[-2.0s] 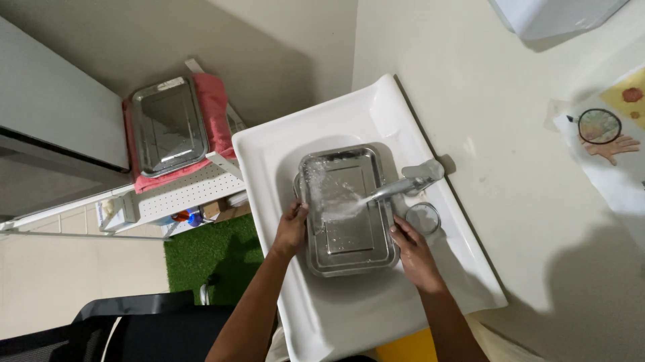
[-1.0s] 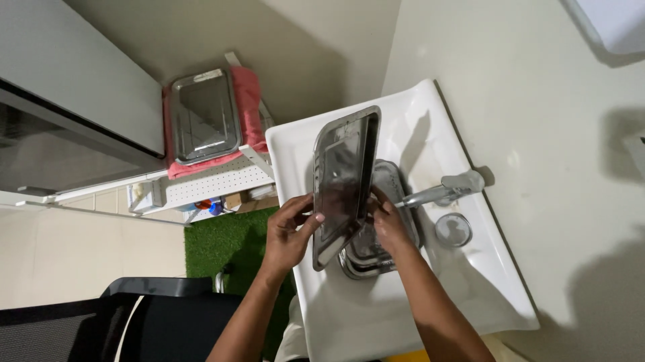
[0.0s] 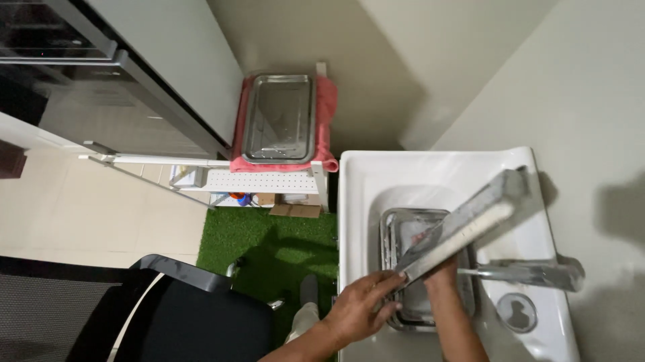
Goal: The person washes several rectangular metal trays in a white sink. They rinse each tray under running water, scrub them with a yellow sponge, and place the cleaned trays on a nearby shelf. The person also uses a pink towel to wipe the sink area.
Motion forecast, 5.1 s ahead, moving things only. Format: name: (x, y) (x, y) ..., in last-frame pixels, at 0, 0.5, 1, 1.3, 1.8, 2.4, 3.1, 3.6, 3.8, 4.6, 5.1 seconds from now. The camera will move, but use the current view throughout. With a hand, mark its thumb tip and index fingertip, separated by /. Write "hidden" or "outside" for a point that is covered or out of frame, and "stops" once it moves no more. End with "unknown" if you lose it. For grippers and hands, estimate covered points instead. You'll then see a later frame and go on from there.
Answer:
large rectangular metal tray: (459, 229) (295, 120) (276, 113) (277, 110) (275, 122) stops
rectangular metal tray: (428, 266) (428, 266) (428, 266) (428, 266) (428, 266) (412, 256) (418, 258) (423, 260) stops
left hand: (394, 307)/(403, 275) (249, 164)/(251, 159) (249, 151)/(242, 148) (251, 149)/(239, 147) (372, 217)/(375, 204) (387, 274)/(376, 269) (383, 275)/(376, 268) (402, 280)/(395, 267) (405, 284)/(401, 272) (389, 274)/(382, 247) (396, 284)/(383, 258)
right hand: (442, 234)/(436, 229) (329, 145)/(334, 136) (303, 126)/(310, 123) (301, 125)/(310, 118) (396, 222)/(402, 212) (452, 287)/(461, 278) (457, 293)/(465, 284) (456, 292)/(461, 284) (452, 289)/(459, 280) (463, 288)/(465, 279) (468, 284)/(463, 276)

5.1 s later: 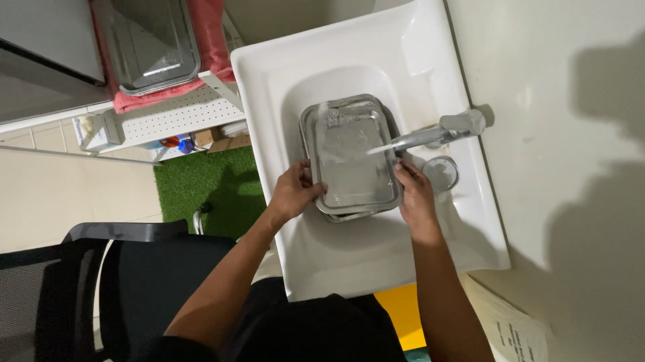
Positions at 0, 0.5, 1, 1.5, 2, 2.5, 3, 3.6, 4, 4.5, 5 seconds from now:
rectangular metal tray: (354, 157) (347, 148) (357, 148) (350, 160) (343, 151) (345, 143) (341, 146) (335, 158) (322, 160) (339, 160) (345, 155)
left hand: (323, 186)/(309, 164) (323, 184)/(309, 166) (321, 171)/(313, 149) (322, 181)/(306, 163) (318, 183)/(303, 160) (318, 179)/(303, 145) (314, 179)/(304, 149) (315, 159)/(307, 144) (289, 151)/(291, 165) (300, 153)/(302, 149) (310, 153)/(306, 137)
right hand: (398, 168)/(395, 161) (390, 163)/(390, 154) (398, 164)/(399, 154) (393, 168)/(391, 161) (384, 164)/(384, 156) (385, 164)/(387, 154) (379, 162)/(379, 153) (354, 179)/(336, 178) (390, 168)/(367, 168) (384, 183)/(383, 167) (391, 180)/(389, 165)

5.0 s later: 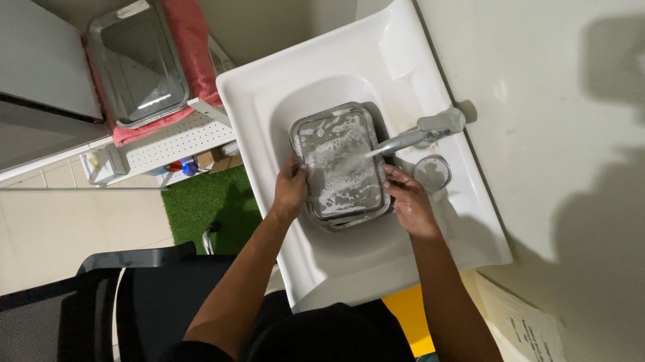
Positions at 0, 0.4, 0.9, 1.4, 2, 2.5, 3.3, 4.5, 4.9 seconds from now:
rectangular metal tray: (339, 163) (341, 164) (341, 166) (338, 154) (334, 151) (334, 154) (352, 165) (332, 152) (320, 165)
left hand: (304, 165)/(299, 149) (308, 166)/(299, 153) (308, 166)/(296, 152) (306, 163)/(293, 144) (303, 159)/(290, 137) (296, 158)/(290, 139) (310, 164)/(309, 150) (302, 166)/(293, 143) (320, 187)/(313, 159)
right hand: (387, 184)/(384, 169) (390, 186)/(387, 171) (388, 188)/(385, 174) (387, 180)/(385, 161) (382, 177)/(380, 159) (383, 182)/(379, 160) (400, 193)/(396, 172) (379, 169)/(376, 158) (348, 164)/(334, 157)

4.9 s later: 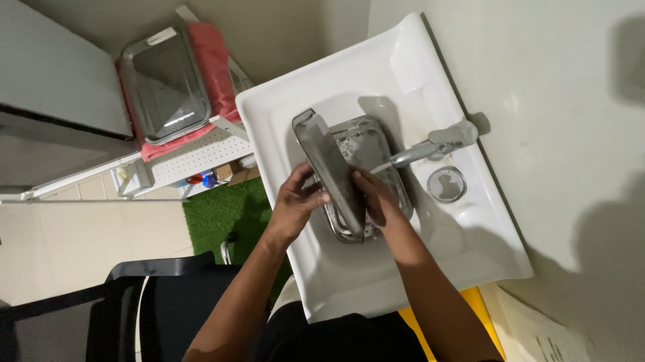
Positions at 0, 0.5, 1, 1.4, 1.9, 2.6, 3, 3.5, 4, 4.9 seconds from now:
rectangular metal tray: (330, 175) (341, 179) (342, 170) (336, 173) (351, 171) (170, 88) (153, 73) (252, 161) (322, 182) (284, 157)
left hand: (330, 196)/(323, 169) (341, 204)/(318, 169) (311, 172)/(309, 169) (310, 174)/(307, 172) (306, 181)/(302, 180) (155, 140)/(151, 127) (140, 119)/(124, 109) (235, 181)/(232, 155) (307, 207)/(311, 187) (256, 180)/(257, 184)
right hand: (357, 173)/(343, 167) (352, 197)/(335, 186) (377, 190)/(379, 185) (376, 191)/(377, 181) (380, 187)/(387, 176) (209, 88)/(207, 70) (189, 71)/(187, 57) (301, 147)/(301, 135) (365, 178)/(359, 171) (337, 163)/(340, 154)

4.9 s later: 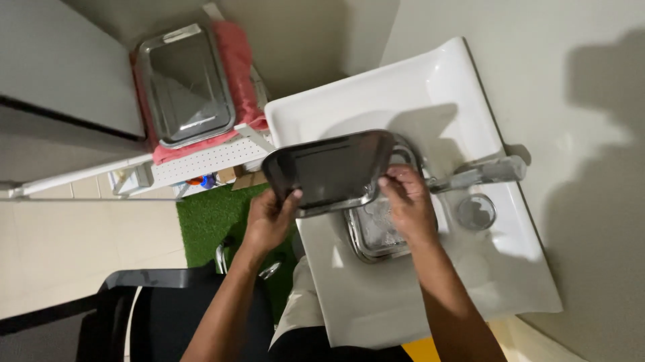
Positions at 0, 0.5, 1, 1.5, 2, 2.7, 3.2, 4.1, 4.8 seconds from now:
rectangular metal tray: (329, 173) (373, 167) (267, 118) (185, 71) (181, 68) (186, 77) stops
rectangular metal tray: (388, 209) (388, 209) (388, 209) (388, 209) (388, 209) (377, 189) (374, 189) (370, 188) (383, 199)
left hand: (297, 196)/(297, 200) (308, 182)/(307, 172) (231, 147)/(228, 138) (153, 89)/(152, 91) (163, 95)/(161, 93) (358, 210)/(347, 204) (347, 208)/(339, 204) (367, 211)/(357, 200) (353, 208)/(351, 193)
right hand: (381, 182)/(384, 174) (394, 170)/(401, 161) (321, 118)/(322, 107) (220, 58)/(221, 54) (208, 59)/(213, 59) (406, 205)/(421, 193) (413, 209)/(416, 203) (396, 193)/(394, 185) (433, 202)/(432, 191)

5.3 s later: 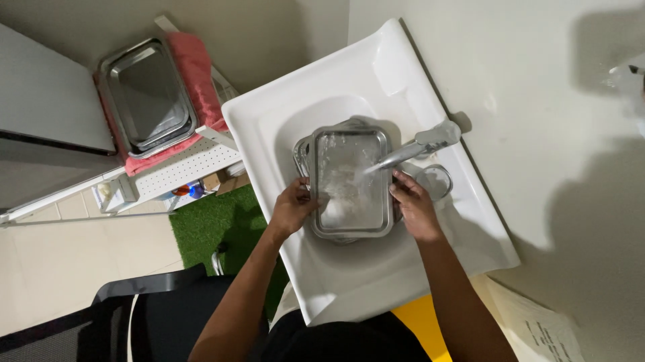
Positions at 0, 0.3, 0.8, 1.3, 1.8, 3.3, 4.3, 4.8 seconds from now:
rectangular metal tray: (351, 182) (342, 166) (351, 172) (333, 184) (346, 177) (342, 191) (342, 193) (341, 185)
left hand: (319, 202)/(312, 182) (315, 195)/(305, 175) (321, 191)/(313, 174) (314, 201)/(305, 184) (319, 188)/(321, 180) (308, 184)/(296, 168) (308, 183)/(299, 167) (307, 181)/(297, 163)
right hand: (393, 187)/(392, 173) (386, 177)/(384, 167) (394, 180)/(392, 166) (364, 197)/(360, 184) (358, 204)/(344, 188) (383, 202)/(381, 185) (381, 203)/(379, 188) (381, 199)/(379, 183)

